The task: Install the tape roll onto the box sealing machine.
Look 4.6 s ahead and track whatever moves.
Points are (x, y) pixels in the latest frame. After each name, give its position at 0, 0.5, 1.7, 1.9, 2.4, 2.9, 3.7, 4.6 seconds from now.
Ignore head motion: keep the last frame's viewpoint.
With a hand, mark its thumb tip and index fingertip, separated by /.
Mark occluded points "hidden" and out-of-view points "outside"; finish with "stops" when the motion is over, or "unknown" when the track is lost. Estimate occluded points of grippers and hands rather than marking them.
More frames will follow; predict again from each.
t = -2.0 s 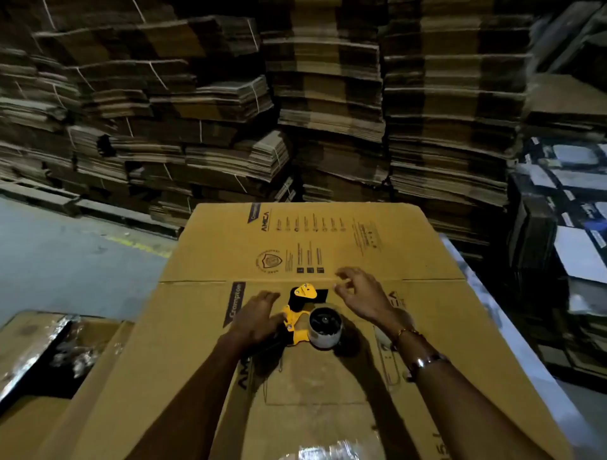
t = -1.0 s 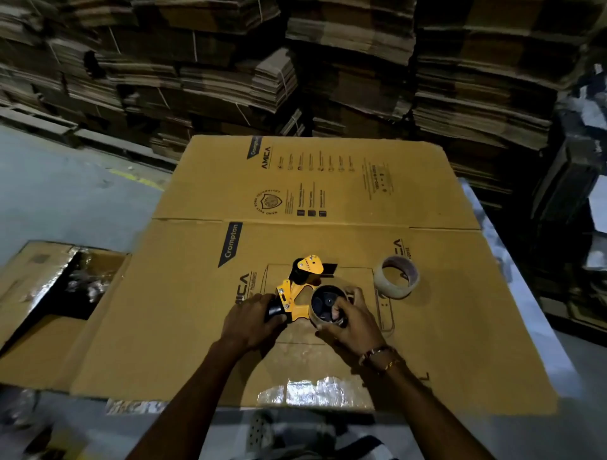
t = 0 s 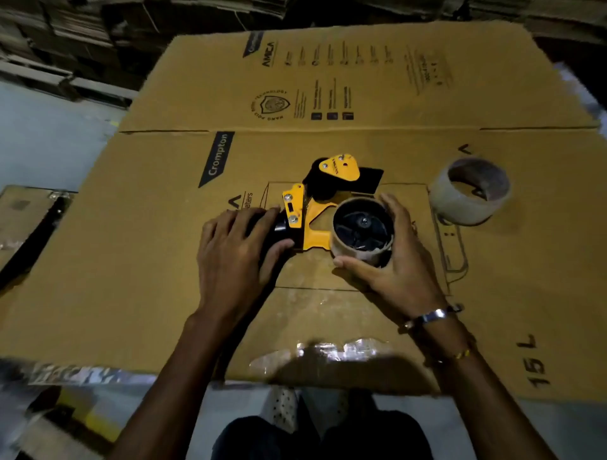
yellow and black tape dispenser: (305, 217) (305, 218) (304, 250) (309, 256) (319, 249) (341, 285) (338, 279) (331, 282)
nearly empty tape roll: (362, 231) (357, 264) (364, 315) (361, 318) (396, 319) (397, 298) (400, 299) (402, 367)
left hand: (285, 237)/(270, 207) (307, 248)/(276, 209) (293, 285)/(258, 251) (286, 284)/(251, 256) (293, 296)/(271, 266) (308, 321)/(289, 284) (310, 324)/(290, 280) (295, 299)/(287, 269)
right hand: (336, 264)/(380, 193) (338, 279)/(382, 199) (334, 317)/(394, 235) (333, 317)/(386, 242) (357, 301)/(421, 257) (364, 291)/(431, 238) (363, 291)/(429, 238) (391, 348)/(418, 263)

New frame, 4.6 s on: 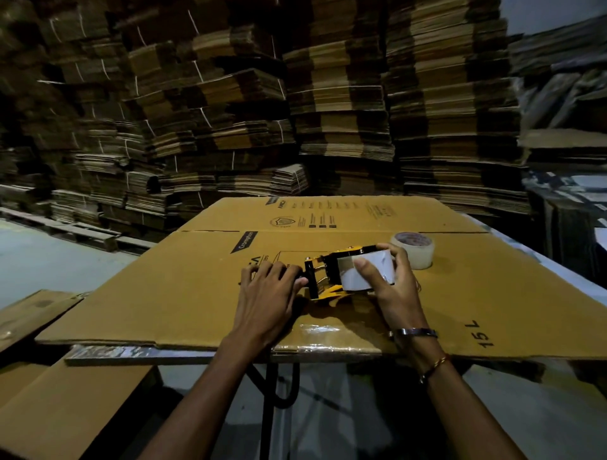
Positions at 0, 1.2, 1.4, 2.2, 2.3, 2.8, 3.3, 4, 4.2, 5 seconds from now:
yellow and black tape dispenser: (325, 275) (312, 264) stops
nearly empty tape roll: (367, 270) (342, 288) (344, 290) (353, 286) stops
left hand: (302, 278)/(295, 275) (363, 318)/(323, 254) (362, 320)/(337, 263) (366, 317)/(340, 281) (358, 315)/(341, 284) (355, 321)/(332, 290) (357, 323)/(332, 294) (356, 323)/(332, 292) (356, 322)/(333, 292) (350, 316)/(337, 292)
right hand: (360, 263)/(374, 245) (327, 303)/(344, 250) (331, 302)/(343, 252) (337, 293)/(359, 248) (339, 291)/(362, 248) (337, 301)/(355, 250) (337, 306)/(358, 249) (341, 317)/(356, 251) (343, 313)/(354, 259) (342, 313)/(352, 257)

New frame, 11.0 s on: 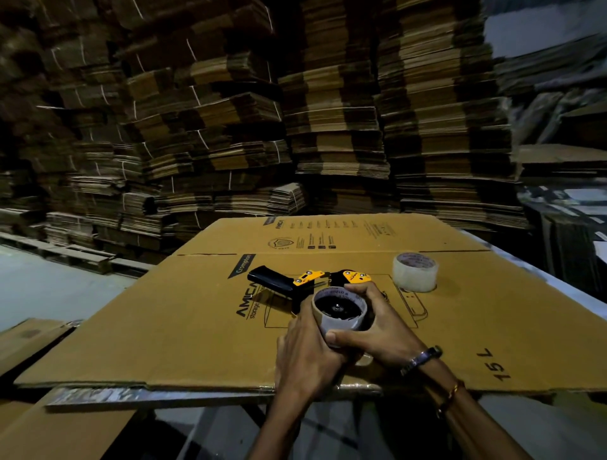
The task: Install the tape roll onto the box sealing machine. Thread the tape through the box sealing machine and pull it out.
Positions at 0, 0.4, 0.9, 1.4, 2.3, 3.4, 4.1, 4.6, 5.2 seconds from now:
nearly empty tape roll: (340, 312) (341, 312) (343, 310) (339, 309) (339, 305) (336, 300) (336, 297) (409, 268) (458, 306)
left hand: (363, 346)/(328, 291) (367, 350)/(334, 294) (368, 349)/(333, 294) (361, 345)/(330, 300) (349, 338)/(328, 306) (353, 336)/(326, 300) (354, 334)/(328, 295) (356, 337)/(322, 293) (357, 330)/(325, 285)
right hand: (327, 343)/(342, 289) (327, 344)/(337, 288) (330, 335)/(340, 290) (318, 340)/(340, 285) (316, 327)/(351, 271) (315, 321)/(341, 273) (315, 324)/(336, 274) (395, 272)/(412, 252) (439, 276)/(470, 256)

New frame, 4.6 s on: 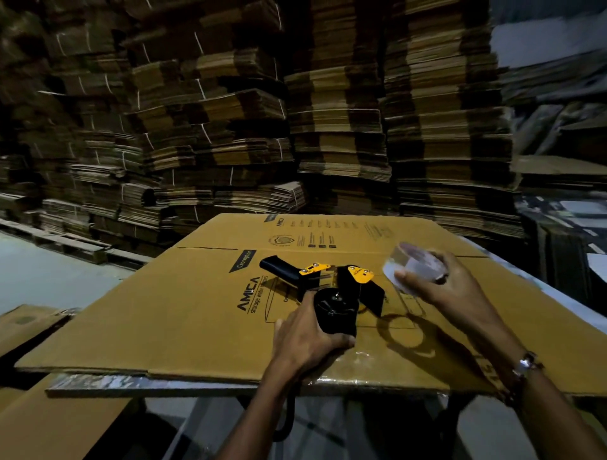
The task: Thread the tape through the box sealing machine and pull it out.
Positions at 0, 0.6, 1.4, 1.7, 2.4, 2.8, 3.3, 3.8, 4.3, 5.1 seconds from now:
yellow and black tape dispenser: (323, 283) (328, 277) (329, 275) (328, 274) (313, 267) (315, 267) stops
nearly empty tape roll: (414, 268) (457, 309) (441, 299) stops
full clear tape roll: (416, 274) (416, 274) (411, 262) (390, 244) (344, 284) (343, 285) (342, 288) stops
left hand: (356, 335)/(324, 290) (357, 328)/(327, 283) (359, 326)/(330, 278) (361, 325)/(330, 280) (356, 323)/(328, 284) (358, 329)/(325, 267) (354, 325)/(327, 267) (348, 325)/(326, 276) (358, 328)/(332, 274) (357, 330)/(332, 274)
right hand: (399, 273)/(415, 254) (439, 278)/(469, 261) (411, 255)/(419, 264) (398, 237)/(404, 245) (325, 309)/(358, 262) (324, 312)/(354, 262) (325, 319)/(349, 265) (326, 319)/(349, 258) (328, 315)/(355, 259) (327, 321)/(349, 269)

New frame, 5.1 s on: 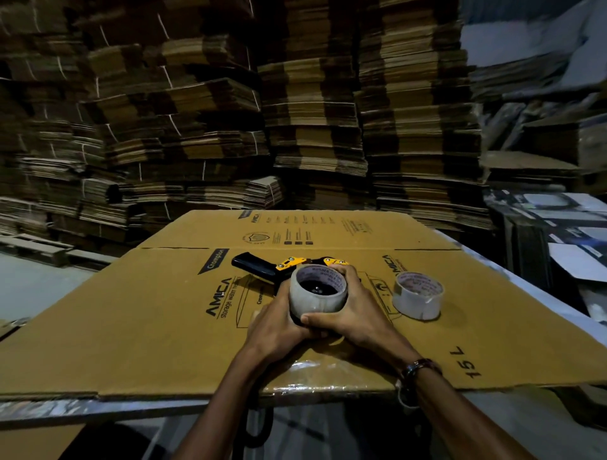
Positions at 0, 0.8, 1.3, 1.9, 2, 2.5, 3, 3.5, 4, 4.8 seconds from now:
full clear tape roll: (319, 291) (317, 293) (318, 295) (318, 296) (318, 296) (318, 296) (316, 296) (317, 298) (314, 299) (313, 304)
left hand: (333, 332)/(307, 273) (332, 332)/(307, 280) (329, 333)/(308, 280) (327, 330)/(307, 282) (326, 329)/(307, 280) (332, 332)/(310, 281) (327, 332)/(304, 283) (327, 337)/(310, 281) (320, 337)/(306, 286) (316, 341)/(305, 289)
right hand: (301, 324)/(324, 267) (303, 322)/(322, 268) (303, 324)/(325, 272) (302, 330)/(325, 270) (302, 329)/(325, 270) (305, 322)/(316, 269) (306, 318)/(312, 270) (305, 324)/(313, 270) (303, 326)/(311, 272) (302, 330)/(311, 280)

